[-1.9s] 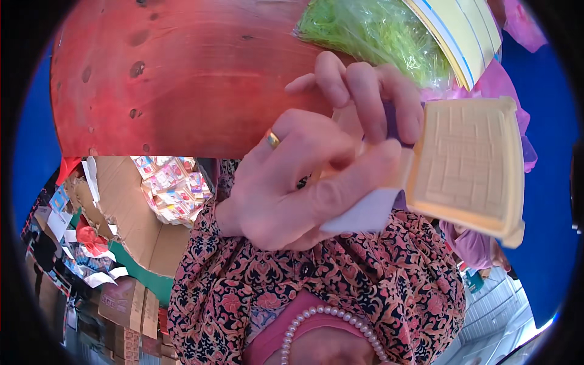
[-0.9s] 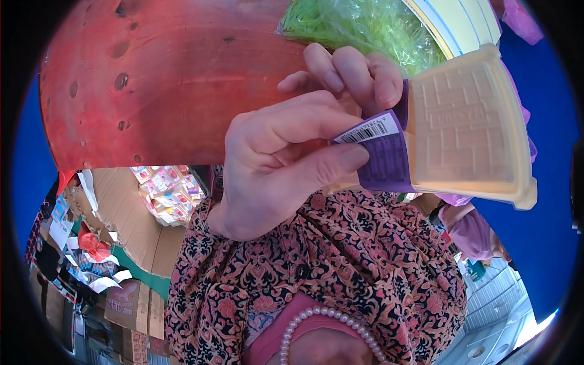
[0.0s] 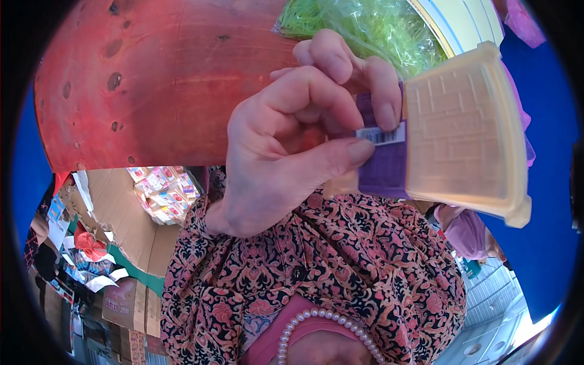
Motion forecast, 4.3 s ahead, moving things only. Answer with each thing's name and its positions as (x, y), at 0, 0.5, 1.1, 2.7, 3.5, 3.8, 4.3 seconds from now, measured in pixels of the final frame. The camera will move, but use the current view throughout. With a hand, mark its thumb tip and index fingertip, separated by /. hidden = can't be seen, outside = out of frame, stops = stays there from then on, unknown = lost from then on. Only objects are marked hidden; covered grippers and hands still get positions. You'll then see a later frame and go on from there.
beige toy tray filled with white pieces: (429, 139) (423, 117) (255, 46) hidden hidden hidden hidden
purple barcode label: (383, 150) (385, 137) (268, 64) hidden hidden hidden hidden
stack of yellow sticker backing sheets: (465, 18) (465, 18) (465, 18) outside (394, 51) (374, 71) (407, 80)
left hand: (363, 152)/(350, 121) (356, 242)/(370, 132) (256, 76)/(250, 40) (73, 185)/(75, 162) (328, 2)/outside (346, 20)/outside (377, 20)/outside
right hand: (407, 121)/(390, 131) (410, 85)/(383, 98) (295, 52)/(292, 28) (469, 76)/(474, 54) (387, 24)/outside (379, 19)/outside (432, 24)/outside

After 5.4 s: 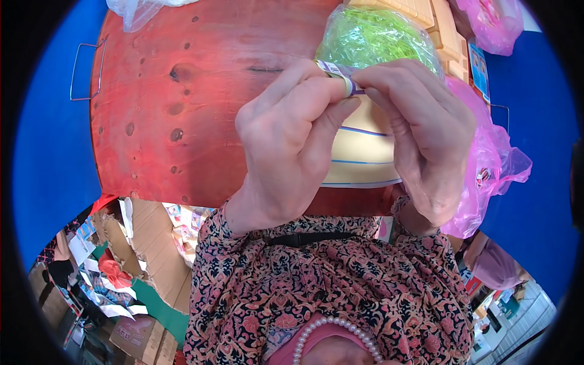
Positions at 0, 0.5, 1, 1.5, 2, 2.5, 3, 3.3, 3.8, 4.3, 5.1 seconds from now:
stack of yellow sticker backing sheets: (363, 137) (355, 137) (403, 105) (402, 64) (411, 62) (411, 62) (411, 62) (411, 62) (411, 62) (403, 66) (372, 56)
purple barcode label: (354, 80) (351, 81) (531, 137) (513, 121) (467, 126) (485, 75) (425, 55) (422, 56) (429, 34) stops
left hand: (349, 99)/(342, 92) (344, 103)/(338, 93) (353, 71)/(358, 64) (368, 20)/(367, 15) (310, 16)/(318, 11) (386, 47)/(392, 59) (385, 46)/(387, 54) (388, 51)/(388, 55) (382, 47)/(383, 46) (345, 32)/(335, 25) (296, 19)/(292, 5)
right hand: (378, 97)/(370, 80) (364, 88)/(362, 82) (540, 156)/(538, 150) (532, 150)/(528, 137) (520, 120)/(514, 112) (525, 134)/(519, 117) (422, 97)/(423, 93) (410, 100)/(418, 89) (418, 121)/(438, 91) (445, 100)/(457, 88) (498, 141)/(497, 126)

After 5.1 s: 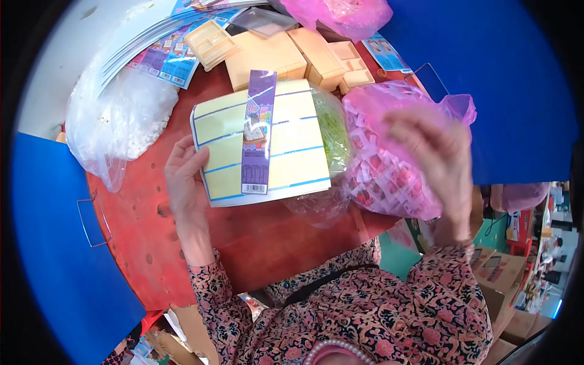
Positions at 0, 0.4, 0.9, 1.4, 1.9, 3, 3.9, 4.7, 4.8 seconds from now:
stack of yellow sticker backing sheets: (263, 142) (280, 110) (285, 98) stops
beige compartment tray: (212, 45) (212, 45) (212, 45) (194, 71) (171, 162) (179, 217) (210, 226) (203, 221) (196, 221)
beige compartment tray: (212, 43) (212, 43) (212, 43) (194, 69) (171, 159) (176, 220) (204, 231) (193, 229) (186, 229)
left hand: (206, 147)/(199, 135) (238, 115)/(227, 104) (215, 69)/(215, 74) (200, 96)/(204, 94) (188, 186)/(201, 173) (196, 232)/(191, 224) (196, 224)/(197, 217) (196, 230)/(191, 229) (192, 232)/(185, 234)
right hand: (396, 127)/(389, 113) (371, 74)/(377, 71) (357, 75)/(368, 71) (374, 44)/(371, 35) (231, 185)/(220, 183) (220, 217)/(217, 212) (225, 220)/(232, 218) (218, 223)/(224, 221) (213, 224)/(218, 224)

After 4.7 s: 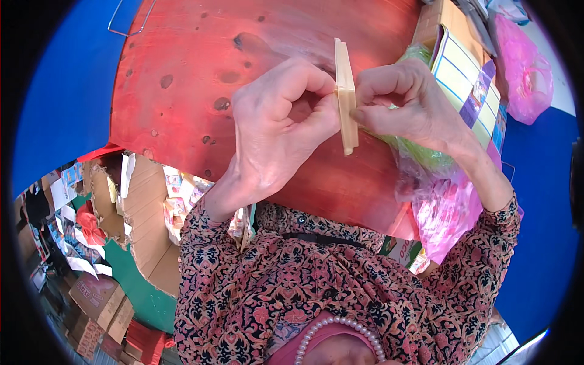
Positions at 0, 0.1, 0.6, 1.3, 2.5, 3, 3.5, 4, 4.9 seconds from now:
beige compartment tray: (343, 97) (329, 88) (312, 96) (207, 66) (178, 17) (174, 22) stops
beige compartment tray: (348, 97) (332, 87) (314, 94) (296, 45) (221, 13) (218, 18) stops
stack of beige compartment trays: hidden hidden hidden hidden hidden hidden (473, 109) (473, 114) (430, 111)
left hand: (327, 98)/(328, 91) (312, 94)/(308, 88) (296, 101)/(289, 98) (156, 96)/(155, 94) (189, 37)/(181, 24) (155, 45)/(148, 33) (181, 37)/(182, 25) (256, 37)/(257, 30) (435, 154)/(430, 109)
right hand: (360, 117)/(365, 122) (351, 112)/(352, 116) (322, 110)/(326, 127) (301, 81)/(307, 77) (213, 48)/(210, 40) outside (479, 119)/(479, 127) (481, 121)/(476, 118) (464, 112)/(446, 105)

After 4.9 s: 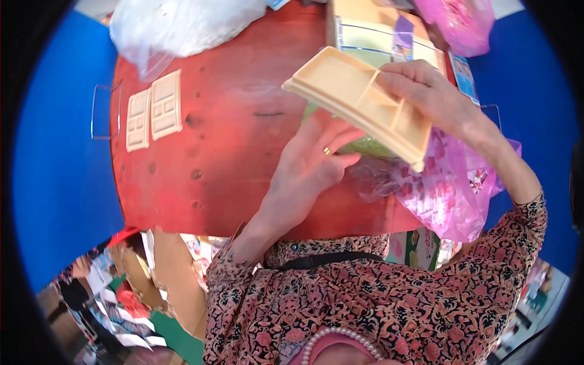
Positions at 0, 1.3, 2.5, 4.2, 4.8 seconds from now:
stack of beige compartment trays: (363, 102) (269, 151) (300, 66) (291, 65) (293, 66)
stack of beige compartment trays: hidden (429, 66) (474, 85) (425, 195) (426, 190)
pink plastic bag of strawberry packets: (447, 187) (447, 187) (447, 187) (430, 150) (441, 143)
left hand: (348, 148)/(344, 105) (241, 130)/(258, 113) (284, 42)/(298, 41) (297, 45)/(299, 37) (292, 46)/(298, 42)
right hand: (379, 86)/(370, 89) (418, 71)/(424, 76) (481, 81)/(474, 86) (438, 198)/(436, 182) (440, 193)/(436, 183)

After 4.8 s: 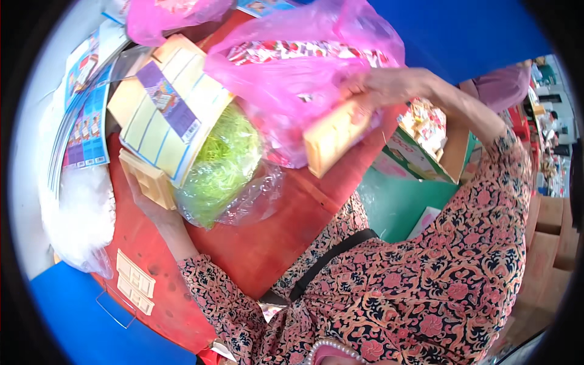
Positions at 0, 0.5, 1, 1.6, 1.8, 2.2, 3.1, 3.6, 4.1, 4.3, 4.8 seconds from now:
stack of beige compartment trays: (147, 179) (146, 235) (169, 282) (185, 240) (183, 238) (183, 252) (153, 275) (180, 264) (175, 280) (177, 282) (173, 287)
stack of beige compartment trays: (339, 135) (311, 190) (231, 235) (257, 203) (255, 207) (265, 239) stops
pink plastic bag of strawberry packets: (301, 78) (308, 61) stops
clear bag of green plastic pieces: (219, 164) (219, 164) (219, 164) (207, 156) (210, 155) (195, 151) stops
left hand: (127, 177)/(132, 159) (123, 240)/(123, 216) (142, 297)/(136, 263) (163, 223)/(161, 194) (156, 221)/(159, 190) (159, 242)/(158, 231) (143, 285)/(132, 284) (137, 285)/(150, 237) (142, 293)/(157, 245) (145, 298)/(160, 248) (149, 299)/(148, 258)
right hand: (354, 125)/(345, 114) (334, 181)/(333, 170) (230, 243)/(244, 230) (261, 196)/(258, 182) (255, 197)/(253, 184) (261, 236)/(265, 224) (204, 258)/(186, 245) (180, 249)/(187, 245) (192, 283)/(190, 276) (199, 285)/(201, 280) (192, 288)/(197, 285)

